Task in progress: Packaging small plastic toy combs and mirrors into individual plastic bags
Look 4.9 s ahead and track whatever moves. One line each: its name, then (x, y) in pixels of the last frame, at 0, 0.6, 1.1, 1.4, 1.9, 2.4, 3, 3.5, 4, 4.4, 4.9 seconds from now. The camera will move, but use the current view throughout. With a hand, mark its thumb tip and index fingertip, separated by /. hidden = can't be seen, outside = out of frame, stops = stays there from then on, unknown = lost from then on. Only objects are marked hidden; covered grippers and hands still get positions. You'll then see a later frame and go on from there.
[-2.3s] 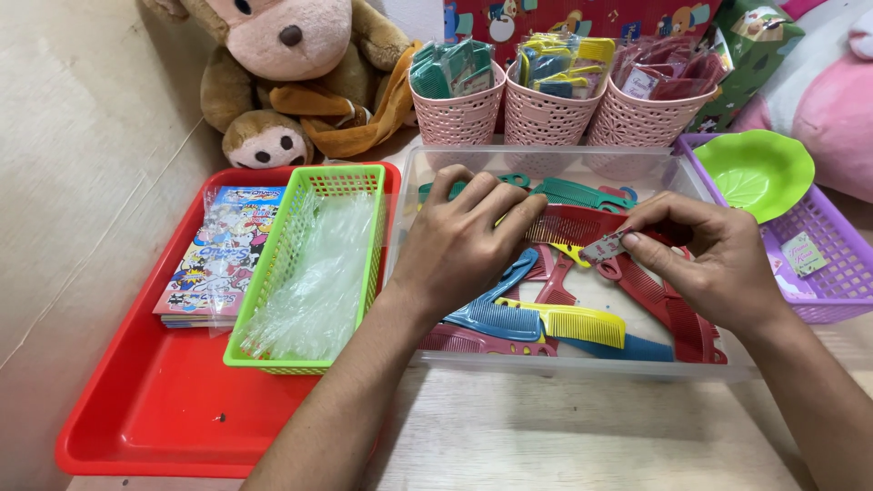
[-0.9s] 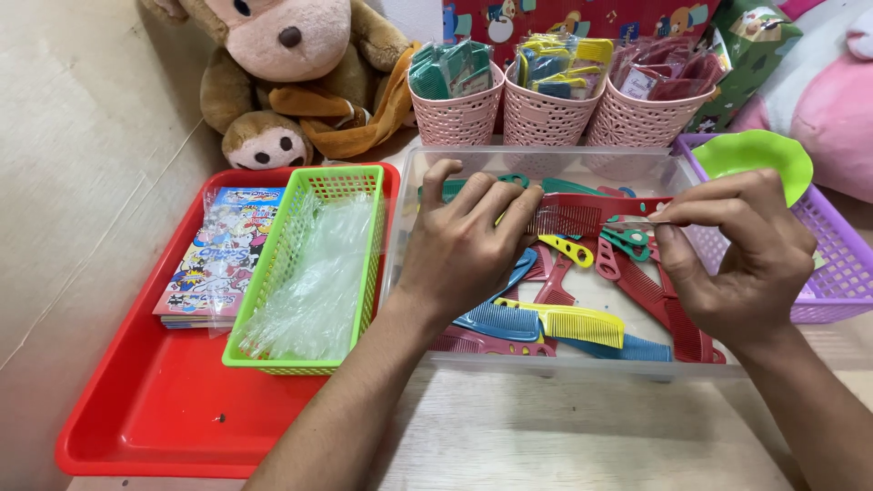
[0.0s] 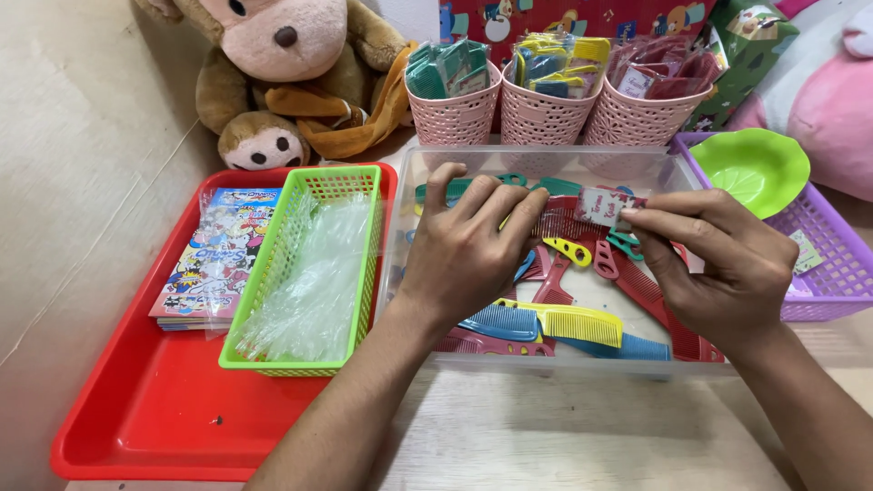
small white thank-you card: (607, 207) (606, 207) (594, 219) (592, 222) (587, 225) (577, 221) (575, 220) (567, 227) (565, 230) (560, 228) (558, 228)
right hand: (639, 220)/(633, 216) (630, 219)/(630, 211) (617, 230)/(617, 224) (618, 231)/(614, 227) (618, 231)/(611, 228) (599, 246)/(588, 221) (622, 245)/(594, 227) (615, 248)/(584, 228) (612, 248)/(580, 230) (607, 252)/(582, 232) (617, 243)/(587, 229)

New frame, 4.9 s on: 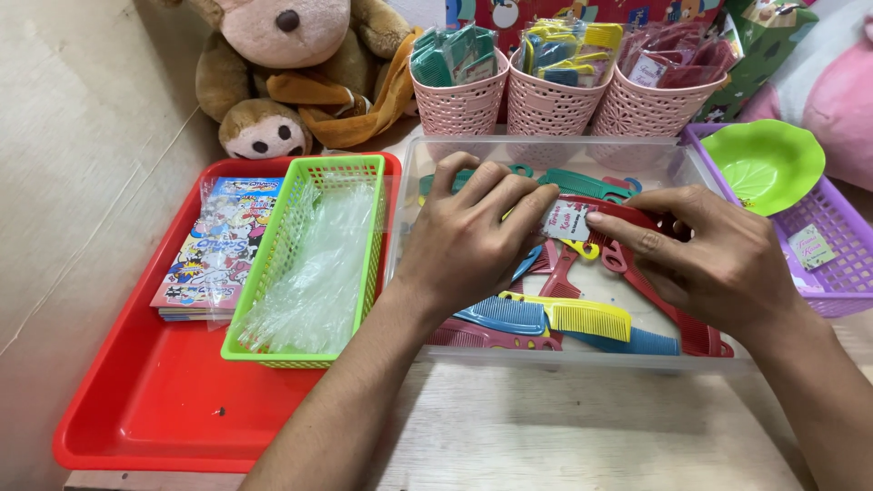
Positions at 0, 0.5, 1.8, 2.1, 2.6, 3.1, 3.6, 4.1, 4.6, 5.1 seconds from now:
red plastic comb: (615, 215) (614, 216) (612, 222) (610, 222) (610, 221) (609, 222) (581, 210) (583, 211) (579, 214) (577, 217)
small white thank-you card: (567, 221) (564, 222) (560, 224) (558, 223) (559, 223) (557, 226) (543, 209) (543, 209) (542, 215) (545, 220)
clear plastic bag: (548, 220) (547, 221) (548, 222) (546, 223) (547, 222) (547, 225) (533, 209) (535, 209) (535, 215) (541, 220)
left hand: (541, 211)/(548, 193) (538, 209)/(548, 193) (537, 206)/(546, 196) (538, 210)/(547, 196) (537, 210)/(546, 196) (541, 216)/(551, 198) (520, 199)/(537, 174) (527, 207)/(540, 175) (541, 219)/(543, 180) (551, 227)/(548, 185)
right hand: (628, 237)/(597, 222) (621, 244)/(595, 222) (613, 250)/(585, 224) (613, 250)/(585, 223) (613, 250)/(583, 225) (615, 251)/(581, 229) (636, 218)/(622, 186) (639, 220)/(623, 190) (636, 223)/(618, 193) (631, 230)/(613, 198)

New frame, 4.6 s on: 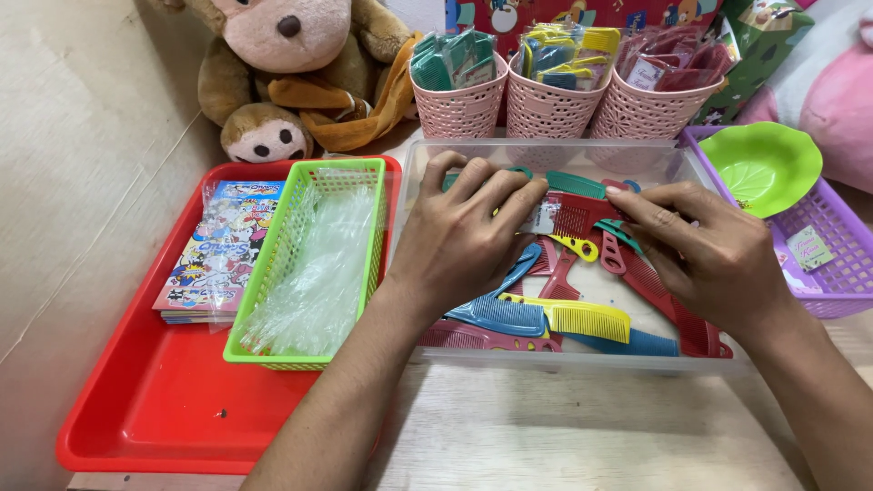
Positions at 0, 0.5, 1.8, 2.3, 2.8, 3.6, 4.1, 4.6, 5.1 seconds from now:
red plastic comb: (577, 215) (575, 219) (579, 233) (586, 234) (566, 212) (577, 237) (598, 251) stops
clear plastic bag: (533, 217) (539, 222) (559, 239) (568, 244) (559, 218) (581, 240) (603, 252) (609, 248) (607, 243)
left hand: (539, 221)/(541, 183) (549, 228)/(546, 187) (559, 226)/(568, 206) (573, 230)/(575, 215) (553, 216)/(557, 190) (587, 242)/(580, 217) (597, 244)/(602, 227) (608, 246)/(603, 221) (618, 245)/(604, 219)
right hand: (634, 225)/(616, 195) (629, 231)/(610, 200) (618, 242)/(606, 198) (612, 249)/(603, 206) (653, 196)/(648, 201) (631, 232)/(629, 243) (619, 254)/(620, 261) (625, 266)/(635, 234) (614, 274)/(618, 237)

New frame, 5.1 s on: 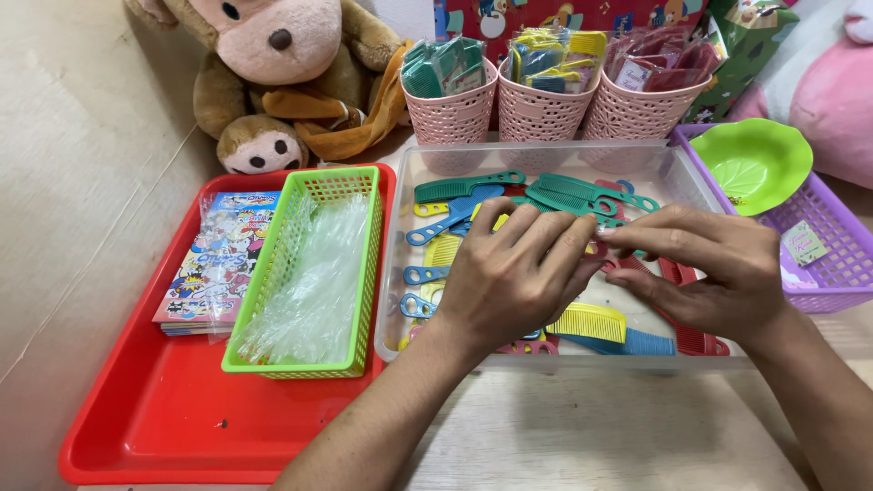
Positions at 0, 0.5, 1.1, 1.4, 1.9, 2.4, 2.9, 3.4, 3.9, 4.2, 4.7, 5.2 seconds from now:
red plastic comb: (592, 251) (597, 252) (548, 236) (523, 236) (532, 267) (537, 255) (518, 254) (497, 262) (508, 258) (507, 259) (517, 244) (507, 265)
small white thank-you card: hidden hidden hidden hidden (519, 326) (532, 291) (509, 289) hidden hidden hidden hidden hidden
clear plastic bag: (596, 244) (602, 246) (559, 227) (533, 211) (537, 249) (541, 235) (522, 241) (510, 236) (517, 242) (514, 245) (522, 233) (522, 248)
left hand: (606, 246)/(592, 221) (609, 245)/(596, 226) (572, 235)/(572, 185) (525, 205)/(533, 174) (532, 211)/(533, 175) (534, 209)/(527, 213) (528, 197)/(526, 181) (532, 201)/(534, 184) (537, 206)/(530, 190) (536, 206)/(515, 167) (533, 201)/(526, 185) (534, 205)/(528, 192)
right hand: (605, 275)/(608, 238) (605, 274)/(613, 239) (603, 216)/(604, 214) (560, 179)/(561, 184) (575, 145)/(577, 152) (569, 168)/(575, 123) (563, 190)/(553, 193) (553, 203)/(546, 187) (535, 224)/(546, 203) (537, 220)/(540, 200) (547, 200)/(566, 183) (537, 214)/(540, 197)

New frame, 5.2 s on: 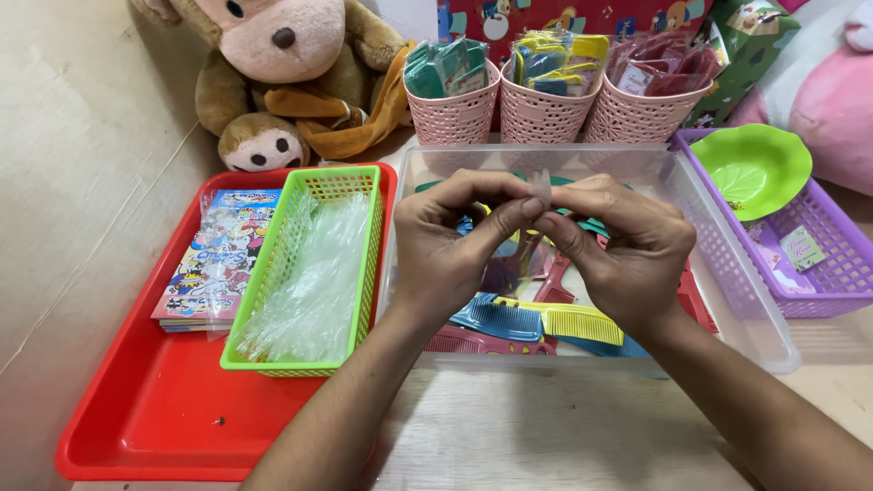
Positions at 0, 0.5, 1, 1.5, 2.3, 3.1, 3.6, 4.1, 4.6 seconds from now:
red plastic comb: (507, 266) (511, 274) (517, 291) (522, 237) (517, 234) (520, 236) (487, 222) (470, 218) (471, 214)
clear plastic bag: (522, 248) (520, 257) (529, 269) (546, 224) (537, 221) (550, 210) (534, 199) (515, 185) (516, 186)
left hand: (535, 206)/(530, 193) (541, 207)/(535, 197) (558, 227)/(572, 218) (577, 239)/(564, 224) (565, 227)/(554, 228) (562, 221)/(565, 223) (533, 204)/(528, 216) (513, 194)/(516, 205) (513, 194)/(514, 205)
right hand: (538, 215)/(542, 198) (534, 216)/(530, 206) (567, 221)/(556, 211) (586, 220)/(571, 211) (572, 196)/(556, 210) (577, 198)/(567, 199) (613, 156)/(614, 111) (735, 172)/(715, 167) (737, 189)/(727, 189)

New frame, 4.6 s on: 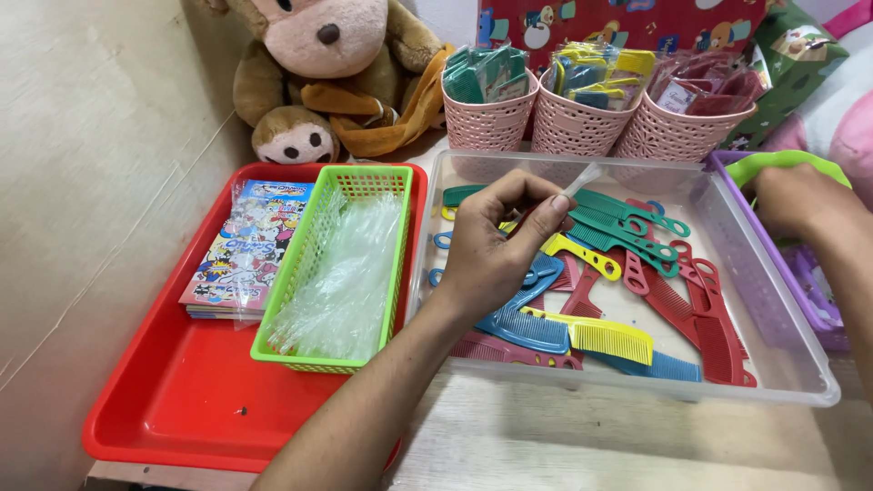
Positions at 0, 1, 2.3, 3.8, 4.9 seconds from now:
clear plastic bag: (569, 192) (570, 192) (570, 197) (589, 209) (600, 230)
small gold twist tie: hidden hidden hidden (608, 206) (599, 229)
left hand: (566, 200)/(564, 211) (565, 202)/(563, 213) (567, 204)/(566, 215) (586, 216)/(593, 209) (605, 243)/(584, 228)
right hand: (772, 211)/(759, 211) (773, 206)/(761, 189) (759, 189)/(758, 179) (615, 213)/(628, 192) (610, 236)/(608, 227)

